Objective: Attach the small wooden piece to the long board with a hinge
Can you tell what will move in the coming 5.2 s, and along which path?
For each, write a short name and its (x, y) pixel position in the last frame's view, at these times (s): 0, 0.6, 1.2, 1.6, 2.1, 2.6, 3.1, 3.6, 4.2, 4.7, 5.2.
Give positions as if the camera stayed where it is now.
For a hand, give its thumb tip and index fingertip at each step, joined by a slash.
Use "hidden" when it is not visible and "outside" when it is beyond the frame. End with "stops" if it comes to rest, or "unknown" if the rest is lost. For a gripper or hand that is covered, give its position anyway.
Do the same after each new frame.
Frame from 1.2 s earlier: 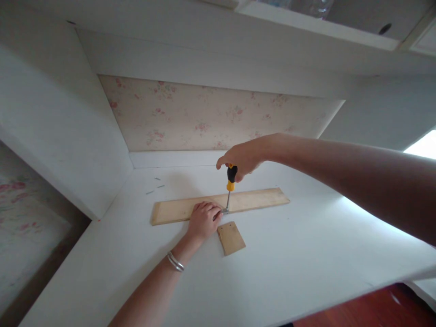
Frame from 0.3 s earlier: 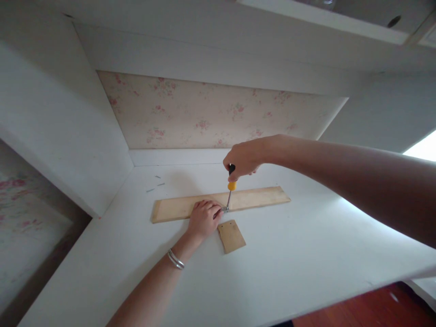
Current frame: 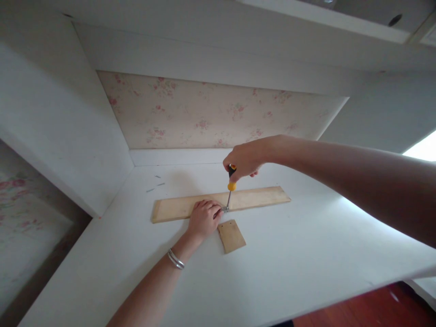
right hand: (235, 185)/(230, 177) (237, 188)/(230, 178) (235, 185)/(228, 173) (238, 185)/(234, 177) (232, 176)/(236, 173) (232, 167)/(246, 174) (236, 180)/(234, 175) (230, 182)/(229, 174) (230, 182)/(231, 172) (234, 183)/(232, 174) (234, 183)/(230, 174)

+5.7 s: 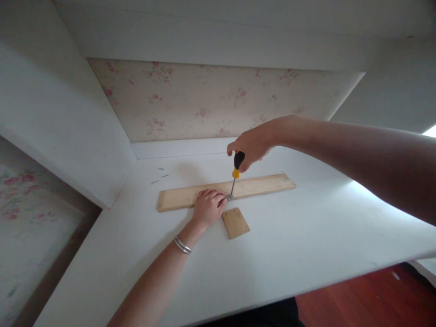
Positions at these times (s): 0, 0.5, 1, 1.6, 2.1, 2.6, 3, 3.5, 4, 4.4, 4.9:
right hand: (239, 170)/(237, 161) (237, 167)/(237, 161) (238, 166)/(235, 159) (235, 164)/(236, 158) (236, 164)/(235, 158) (236, 165)/(232, 157) (230, 159)/(232, 154) (234, 164)/(235, 157) (238, 166)/(231, 158) (241, 164)/(233, 159) (236, 162)/(236, 157)

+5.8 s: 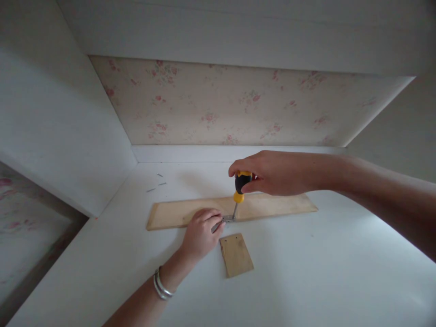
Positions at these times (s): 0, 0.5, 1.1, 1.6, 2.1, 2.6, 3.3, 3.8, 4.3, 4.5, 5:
yellow and black screwdriver: (238, 195) (243, 196) (241, 196) (240, 195) (241, 194) (238, 194) (238, 178) (289, 228) (313, 247) (319, 253) (298, 258)
small metal screw: (162, 184) (162, 184) (162, 184) (162, 184) (162, 184) (162, 184) (162, 184) (162, 184) (162, 183) (162, 184) (176, 204)
left hand: (223, 223)/(225, 220) (222, 224)/(228, 223) (222, 224)/(227, 224) (222, 223)/(227, 224) (223, 224)/(228, 225) (222, 224)/(227, 227) (220, 225)/(227, 220) (166, 202)/(163, 206) (161, 186)/(161, 183) (164, 184)/(166, 186) (185, 205)/(188, 207)
right hand: (245, 190)/(233, 182) (253, 189)/(242, 189) (249, 190)/(239, 188) (246, 189)/(241, 183) (242, 189)/(245, 179) (238, 187)/(248, 175) (241, 160)/(245, 153) (316, 216)/(309, 217) (341, 261)/(329, 249) (354, 269)/(340, 253) (344, 273)/(326, 259)

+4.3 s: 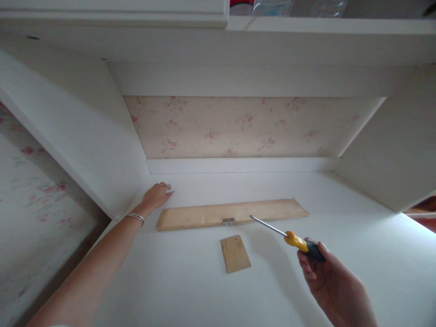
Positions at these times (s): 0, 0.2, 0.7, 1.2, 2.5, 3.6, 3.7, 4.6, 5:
yellow and black screwdriver: (294, 240) (300, 245) (279, 246) (268, 245) (294, 251) (279, 228) stops
small square wooden piece: (235, 253) (235, 253) (235, 253) (235, 253) (235, 253) (235, 253) (237, 252) (227, 244) (234, 241)
small metal screw: (171, 192) (172, 192) (184, 207) (208, 227) (236, 244) (234, 224) stops
left hand: (171, 193)/(171, 191) (173, 191)/(174, 193) (192, 206)/(194, 208) (209, 227)/(210, 231) (215, 227)/(218, 228) (234, 269)/(227, 237) (237, 278)/(230, 241) (223, 240)/(224, 241) (229, 235)/(229, 236)
right hand: (314, 249)/(308, 242) (324, 255)/(317, 246) (311, 254)/(300, 246) (299, 252)/(293, 242) (318, 250)/(321, 243) (297, 222)/(299, 224) stops

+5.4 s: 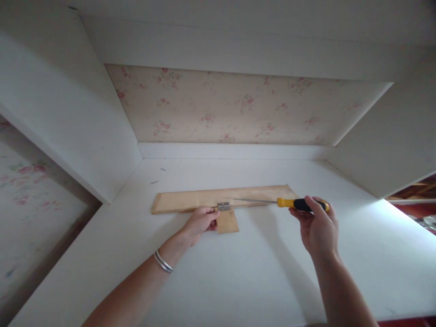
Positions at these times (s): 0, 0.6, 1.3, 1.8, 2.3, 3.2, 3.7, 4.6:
yellow and black screwdriver: (285, 203) (258, 189) (256, 189) (255, 191) (249, 190) (221, 187) (217, 186) (220, 184)
small metal screw: (234, 199) (222, 207) (220, 207) (221, 207) (220, 207) (217, 206) (215, 207) (215, 209)
right hand: (306, 198)/(311, 199) (268, 176)/(277, 169) (265, 177)/(275, 168) (263, 180)/(273, 170) (256, 178)/(265, 169) (220, 177)/(219, 166) (209, 176)/(222, 168) (215, 180)/(228, 169)

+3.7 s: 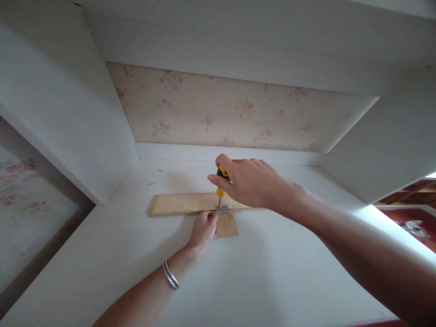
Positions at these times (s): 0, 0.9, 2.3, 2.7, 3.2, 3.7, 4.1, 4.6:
small metal screw: (219, 211) (218, 213) (214, 219) stops
right hand: (214, 179)/(225, 171) (219, 184)/(231, 173) (218, 167)/(245, 175) (218, 156)/(244, 174) (222, 183)/(231, 174) (218, 181)/(228, 171) (218, 184)/(226, 171) (216, 183)/(220, 168)

